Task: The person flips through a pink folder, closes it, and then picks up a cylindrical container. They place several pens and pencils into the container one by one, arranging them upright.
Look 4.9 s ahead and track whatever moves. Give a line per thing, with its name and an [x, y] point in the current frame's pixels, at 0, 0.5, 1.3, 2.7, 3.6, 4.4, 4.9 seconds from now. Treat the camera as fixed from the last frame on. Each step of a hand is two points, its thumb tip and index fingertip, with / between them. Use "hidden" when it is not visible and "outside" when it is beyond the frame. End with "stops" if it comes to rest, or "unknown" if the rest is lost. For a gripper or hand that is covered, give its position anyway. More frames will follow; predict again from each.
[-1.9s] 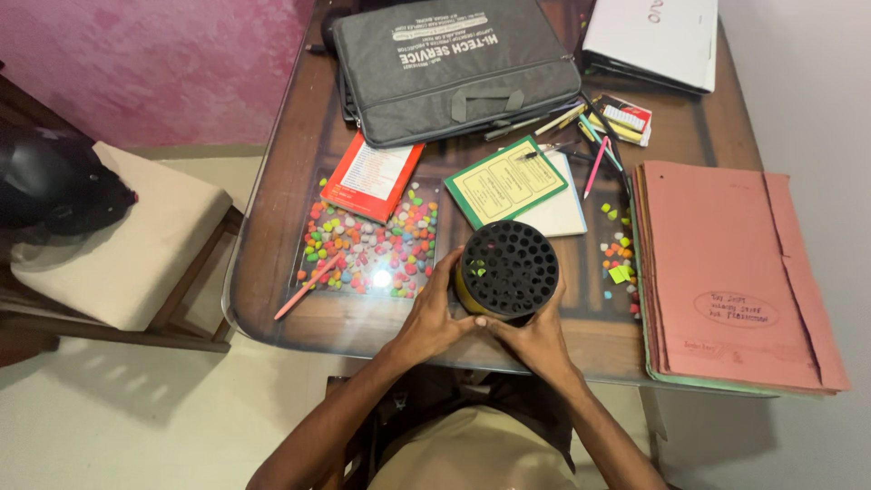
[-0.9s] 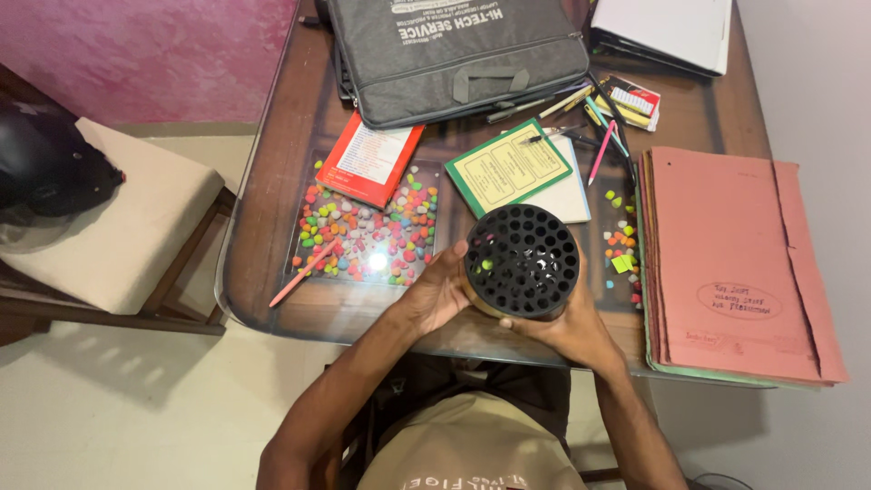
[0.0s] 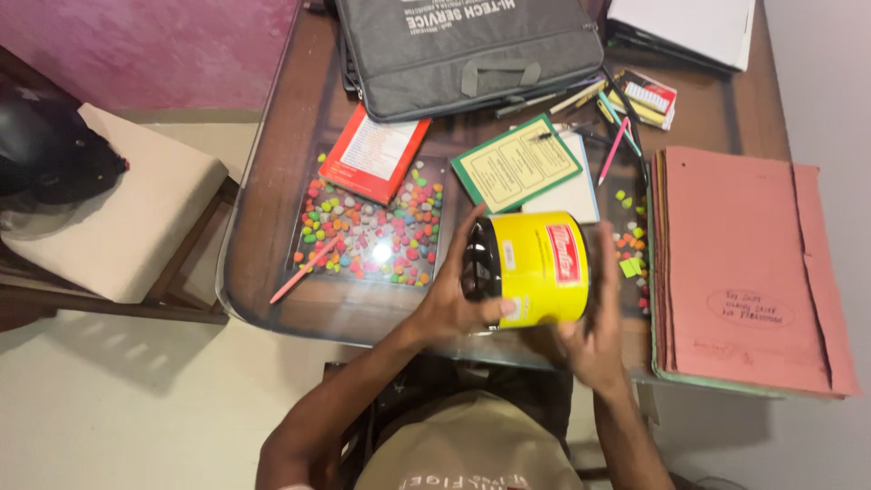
yellow cylindrical pen holder with black perforated top: [528, 269] [546, 274] [519, 251] [525, 275] [543, 278] [562, 255] [574, 254]
left hand: [508, 310]/[483, 207] [514, 352]/[493, 207] [530, 323]/[537, 244] [508, 307]/[529, 205] [517, 319]/[516, 201] [530, 276]/[521, 241] [548, 319]/[537, 241]
right hand: [559, 334]/[607, 248] [543, 405]/[545, 313] [557, 256]/[535, 248] [557, 294]/[528, 267] [565, 322]/[587, 239] [620, 272]/[557, 240] [629, 272]/[573, 239]

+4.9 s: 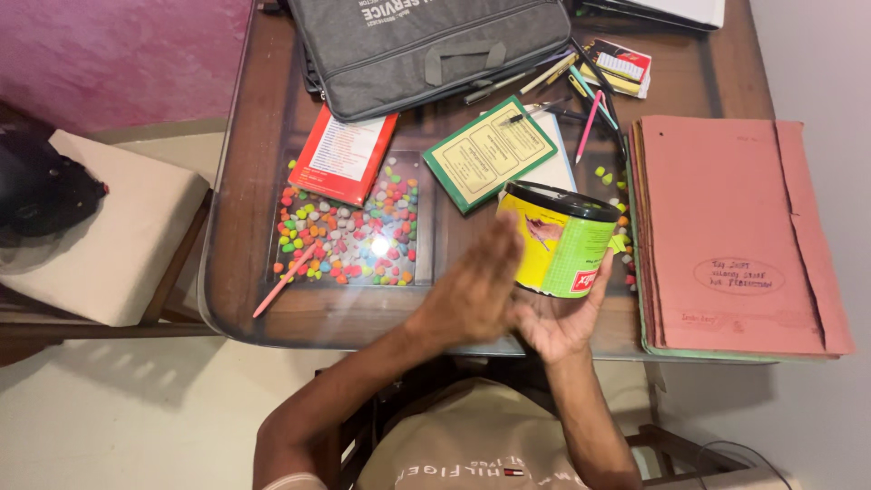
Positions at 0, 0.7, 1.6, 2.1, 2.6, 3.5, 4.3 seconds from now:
yellow cylindrical pen holder with black perforated top: [558, 240] [509, 237] [489, 254] [527, 246] [526, 240] [498, 268] [495, 254]
left hand: [532, 311]/[514, 233] [491, 291]/[478, 187] [496, 302]/[490, 199] [533, 305]/[531, 225] [549, 313]/[526, 230] [493, 322]/[454, 230] [497, 217]/[481, 152]
right hand: [616, 254]/[556, 224] [574, 261]/[532, 239] [501, 300]/[563, 221] [545, 292]/[585, 211] [590, 254]/[534, 228] [516, 304]/[532, 257] [597, 218]/[605, 182]

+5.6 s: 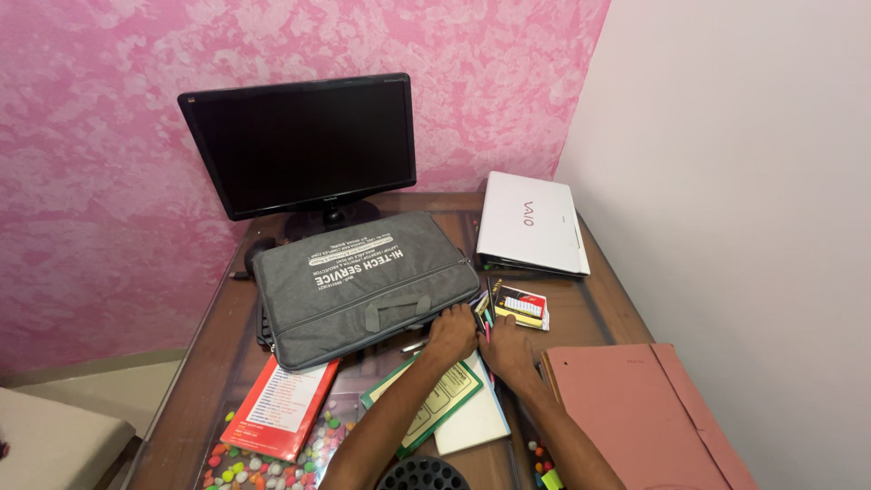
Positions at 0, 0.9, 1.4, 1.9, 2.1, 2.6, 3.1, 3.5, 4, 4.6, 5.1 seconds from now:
yellow cylindrical pen holder with black perforated top: [423, 476] [423, 476] [423, 476] [423, 476] [423, 476] [423, 476] [423, 476] [423, 476] [423, 476] [423, 476] outside
bright pink pen: [487, 331] [525, 348] [481, 334] [480, 341] [495, 354] [467, 359] [430, 372] [476, 397] [383, 402] [344, 481] outside
gray pen with blue tip: hidden hidden hidden hidden [445, 380] [448, 384] [420, 392] [403, 367] [376, 421] outside outside
mint green pen: [480, 323] [511, 313] [462, 308] [444, 324] [435, 331] [455, 330] [441, 324] [481, 393] [398, 340] [326, 415] [300, 469]
bunch of assorted pens and pencils: [476, 313] [469, 321] [471, 345] [461, 348] [454, 351] [460, 344] [434, 354] [456, 387] [400, 355] [355, 408] [327, 484]
left hand: [475, 338]/[463, 312] [454, 292]/[445, 304] [470, 291]/[479, 315] [445, 308]/[455, 318] [431, 300]/[436, 310] [472, 301]/[472, 310] [470, 332]/[462, 337] [466, 405]/[484, 391] [425, 337]/[420, 356] [382, 364]/[376, 393] [349, 430]/[353, 439]
right hand: [479, 335]/[499, 325] [515, 321]/[509, 333] [468, 328]/[460, 334] [465, 336]/[454, 333] [477, 337]/[471, 332] [476, 297]/[454, 313] [492, 331]/[476, 308] [480, 323]/[469, 311] [472, 319]/[472, 313] [374, 395]/[382, 389] outside/[408, 447]

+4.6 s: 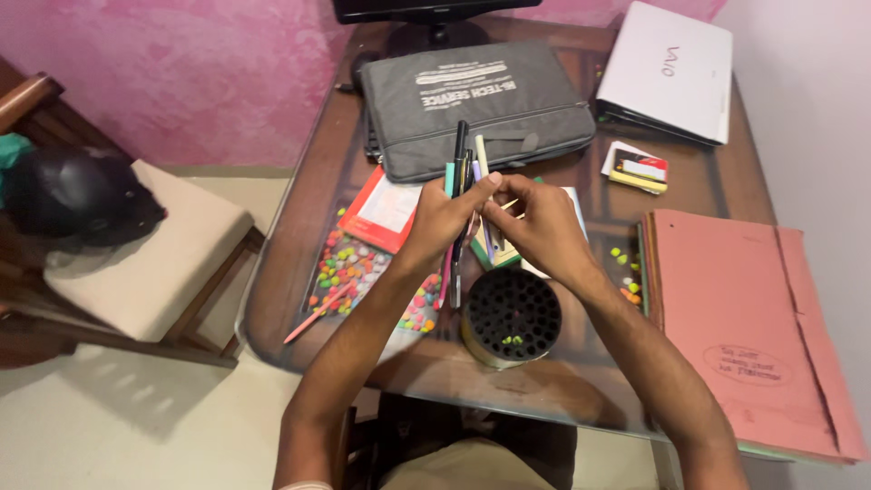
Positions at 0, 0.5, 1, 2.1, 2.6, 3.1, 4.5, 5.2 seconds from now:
yellow cylindrical pen holder with black perforated top: [510, 317] [500, 308] [511, 290] [521, 286] stops
salmon pink pen: [318, 313] [318, 313] [318, 313] [412, 283] [473, 314] [464, 324] [446, 321] [540, 271]
bright pink pen: [445, 272] [403, 315] hidden hidden [395, 289] [388, 295] [432, 311] [424, 292]
gray pen with blue tip: [456, 279] [399, 330] hidden [395, 283] [395, 283] [395, 283] hidden hidden
mint green pen: [449, 197] [406, 257] hidden [401, 251] stops
black pen with gold clip: [460, 157] hidden hidden hidden [397, 250] stops
bunch of assorted pens and pencils: [464, 211] [421, 281] [436, 260] [433, 247] stops
left hand: [493, 177]/[481, 206] [443, 244]/[445, 253] [443, 260]/[425, 226] [401, 267]/[391, 251] [441, 329]/[450, 320] [379, 317]/[372, 313] [430, 293]/[439, 287] [418, 278]/[421, 263]
right hand: [482, 203]/[487, 203] [474, 342]/[506, 256] [480, 326]/[505, 258] [422, 366]/[434, 315] [471, 312]/[465, 304] [455, 320]/[458, 306] [443, 326]/[433, 314] [531, 274]/[534, 260]

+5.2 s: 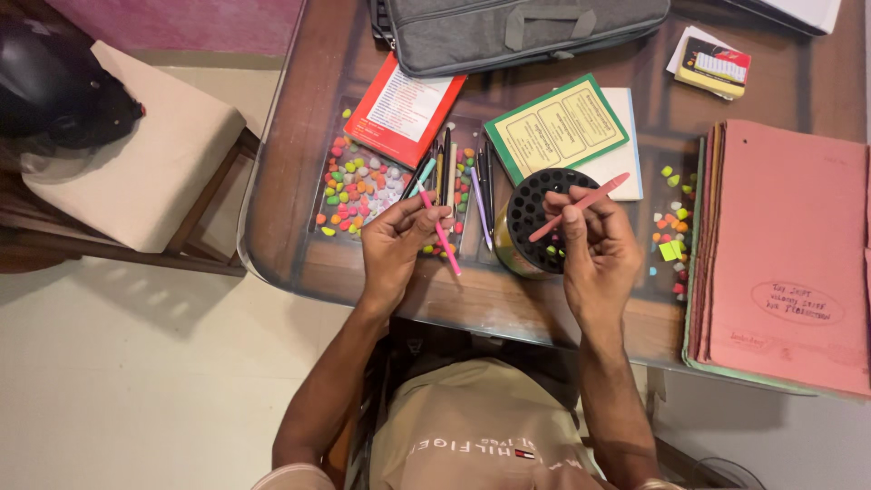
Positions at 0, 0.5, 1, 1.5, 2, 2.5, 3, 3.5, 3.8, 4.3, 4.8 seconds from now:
salmon pink pen: [580, 207] [541, 226] stops
bright pink pen: [440, 231] [440, 233] [457, 250] [619, 253] [578, 218] [564, 230] hidden hidden hidden hidden hidden
gray pen with blue tip: hidden hidden hidden hidden [423, 219] [466, 222] [549, 225] [572, 238] [561, 252] [637, 298] [609, 306]
gray pen cap: hidden hidden hidden hidden hidden hidden [512, 235] [543, 235] [529, 227] [354, 145] [541, 221]
left hand: [432, 214]/[434, 195] [434, 217]/[435, 199] [456, 231]/[458, 210] [509, 253]/[510, 231] [424, 246]/[409, 231] [451, 260]/[449, 239] [525, 239]/[507, 195] [545, 248]/[540, 217] [520, 235]/[526, 210] [333, 150]/[350, 137] [526, 219]/[536, 199]
right hand: [570, 212]/[574, 194] [537, 230]/[542, 218] [553, 263]/[567, 238] [589, 256]/[594, 241] [552, 234]/[559, 216] [570, 238]/[582, 211] [547, 236]/[560, 221] [565, 241]/[578, 221] [554, 261]/[564, 239] [649, 310]/[618, 308] [627, 311]/[594, 314]

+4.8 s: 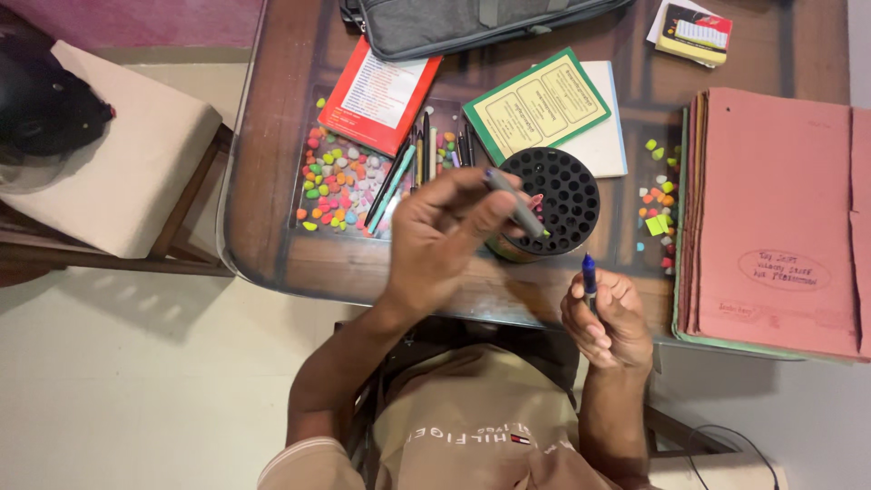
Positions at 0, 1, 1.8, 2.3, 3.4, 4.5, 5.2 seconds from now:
gray pen with blue tip: [589, 286] [547, 256] [632, 199] [572, 199] [550, 199] stops
gray pen cap: [514, 203] [543, 227] [675, 191] [591, 193] [552, 196] stops
mint green pen: [392, 189] [392, 189] [392, 189] [396, 177] [616, 215] [566, 208] hidden
black pen with gold clip: [386, 185] [386, 185] [386, 185] [386, 185] [386, 185] [383, 180] [585, 189]
left hand: [499, 202]/[510, 180] [539, 236]/[546, 224] [435, 172]/[432, 162] [391, 204]/[385, 185] [553, 239]/[567, 208] [378, 196]/[369, 180] [530, 222]/[544, 198]
right hand: [611, 289]/[579, 294] [562, 260]/[536, 258] [615, 206]/[617, 192] [555, 211]/[559, 201] [611, 218]/[626, 200] [562, 219]/[576, 202] [579, 208]/[630, 147]

